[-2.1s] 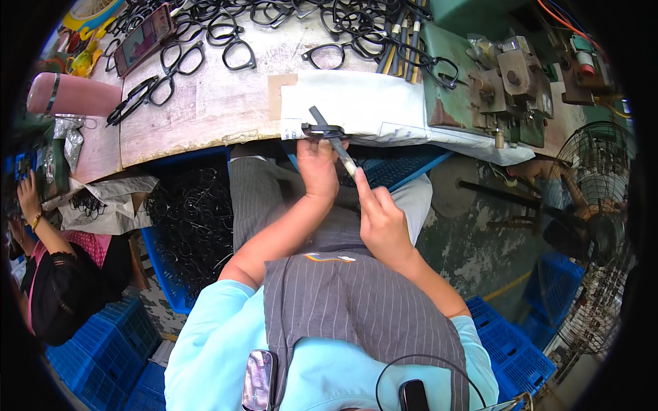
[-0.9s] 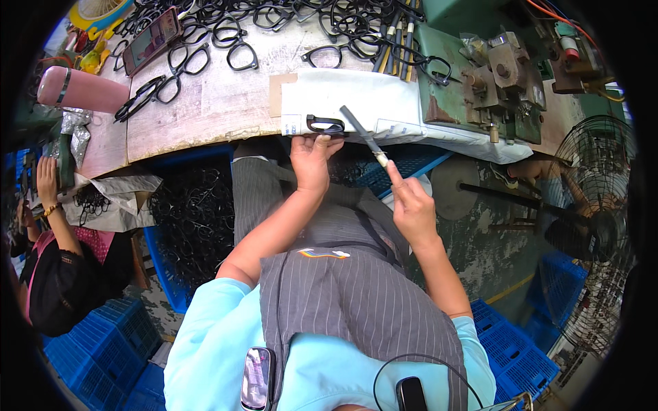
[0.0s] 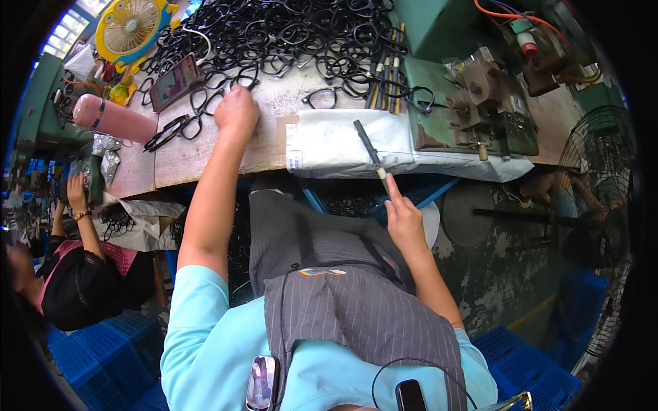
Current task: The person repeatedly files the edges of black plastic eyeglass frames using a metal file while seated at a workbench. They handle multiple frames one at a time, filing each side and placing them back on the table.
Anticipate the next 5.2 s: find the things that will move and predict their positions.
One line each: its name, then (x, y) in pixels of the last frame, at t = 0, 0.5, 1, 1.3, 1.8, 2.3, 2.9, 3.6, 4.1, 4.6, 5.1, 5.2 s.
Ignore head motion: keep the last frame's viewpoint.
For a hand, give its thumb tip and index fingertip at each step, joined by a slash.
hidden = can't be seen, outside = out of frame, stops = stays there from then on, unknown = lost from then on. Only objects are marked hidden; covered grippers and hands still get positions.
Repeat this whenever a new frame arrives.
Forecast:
metal hand file: (375, 160) (368, 163) (355, 172) (352, 172) (346, 174) (340, 164) (347, 185) (343, 166) (349, 186) (351, 181) (347, 166) (348, 167)
black eyeglass frame: (234, 88) (320, 158) (313, 163) (330, 162) stops
left hand: (246, 99)/(238, 96) (325, 170)/(333, 179) (319, 172)/(327, 176) (330, 168)/(332, 163) stops
right hand: (388, 204)/(390, 174) (382, 210)/(385, 180) (377, 218)/(376, 189) (374, 220)/(373, 191) (369, 216)/(365, 188) (364, 215)/(361, 184) (366, 229)/(364, 195) (370, 220)/(367, 187) (369, 226)/(365, 195) (368, 222)/(368, 192) stops

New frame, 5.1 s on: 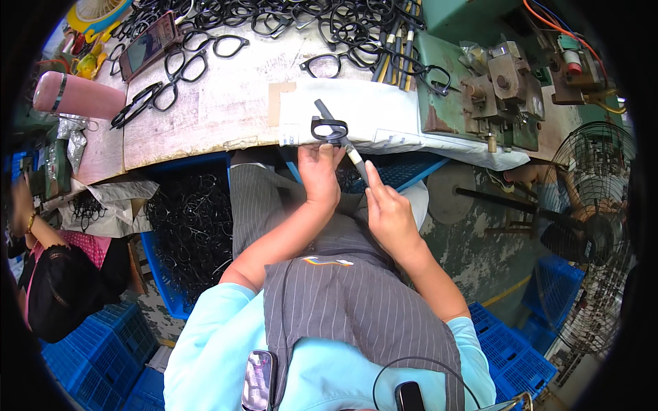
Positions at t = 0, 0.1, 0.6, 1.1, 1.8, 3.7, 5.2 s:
metal hand file: (345, 143) (347, 144) (356, 169) (348, 160) (348, 140) (350, 169) (345, 154)

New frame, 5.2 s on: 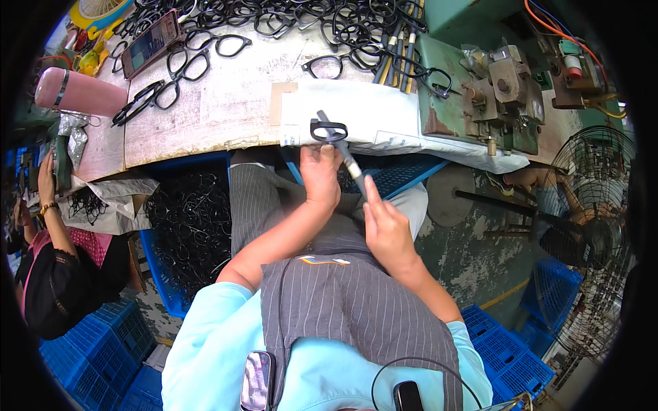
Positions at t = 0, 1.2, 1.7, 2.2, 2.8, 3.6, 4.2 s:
metal hand file: (345, 155) (367, 126) (352, 145) (372, 140) (368, 142) (349, 169) (350, 166)
black eyeglass frame: (328, 135) (348, 158) (346, 182) (305, 150) (316, 138) (331, 138) (335, 145)
left hand: (326, 141)/(323, 136) (336, 182)/(326, 170) (343, 181)/(339, 175) (313, 158)/(320, 160) (323, 144)/(330, 149) (332, 145)/(334, 146) (332, 145)/(333, 144)
right hand: (364, 205)/(367, 174) (364, 181)/(364, 192) (374, 198)/(377, 217) (392, 179)/(378, 183) (389, 181)/(369, 177) (368, 222)/(370, 187) (369, 213)/(367, 180)

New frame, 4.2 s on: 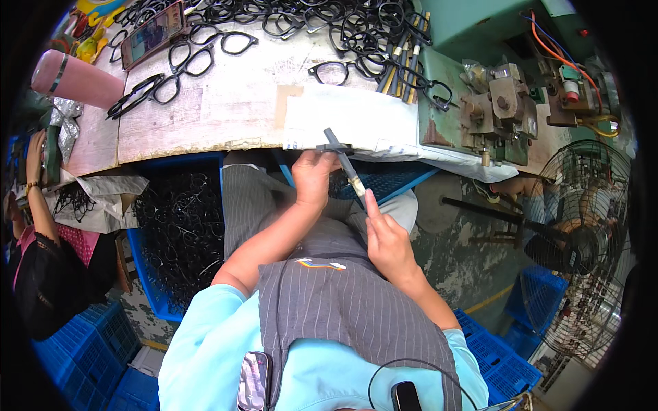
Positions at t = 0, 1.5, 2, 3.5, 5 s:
metal hand file: (350, 172) (340, 154) (344, 146) (344, 151) (354, 160)
black eyeglass frame: (333, 150) (322, 150) stops
right hand: (366, 219)/(366, 187) (359, 207)/(361, 172) (361, 197)/(364, 164) (360, 206)/(364, 173) (367, 208)/(372, 173)

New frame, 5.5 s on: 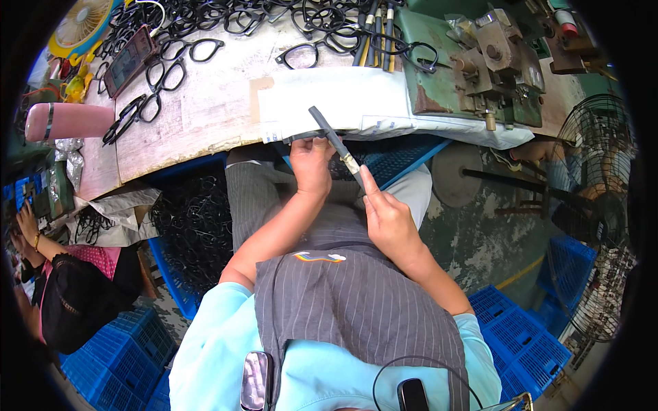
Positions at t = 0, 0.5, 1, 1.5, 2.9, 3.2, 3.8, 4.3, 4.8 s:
metal hand file: (342, 150) (356, 135) (329, 121) (323, 121) (373, 121) (372, 120) (373, 119) (373, 122) (344, 145)
black eyeglass frame: (160, 90) (160, 90) (160, 90) (160, 90) (160, 90) (160, 90) (197, 92) (303, 125) (309, 131)
left hand: (318, 132)/(317, 134) (318, 134)/(321, 130) (314, 133)/(316, 136) (312, 131)/(313, 134) (327, 156)/(324, 148) (240, 118)/(237, 113) (202, 106)/(184, 95) (300, 138)/(308, 143) (306, 136)/(311, 137)
right hand: (365, 197)/(362, 161) (378, 191)/(379, 156) (362, 178)/(356, 137) (356, 179)/(350, 142) (386, 169)/(391, 138) (383, 170)/(389, 139) (384, 168)/(390, 138) (383, 173)/(390, 140) (370, 200)/(368, 163)

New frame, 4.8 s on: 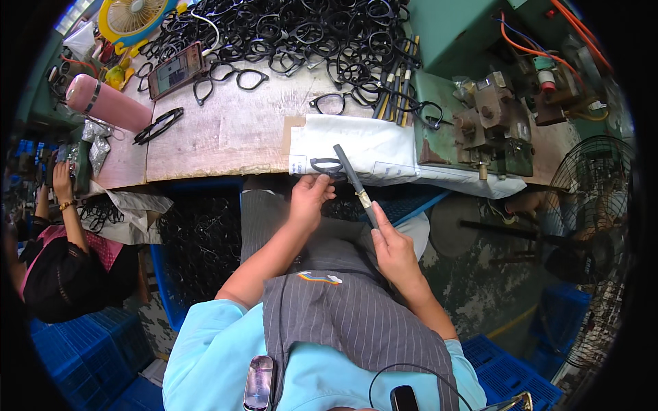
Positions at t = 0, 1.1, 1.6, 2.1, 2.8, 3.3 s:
metal hand file: (357, 185) (362, 180) (353, 180) (350, 189) (362, 207) (358, 205)
right hand: (374, 235)/(376, 203) (377, 230)/(379, 197) (373, 226)/(373, 194) (368, 233)/(367, 200) (384, 251)/(382, 220) (376, 246)/(373, 213)

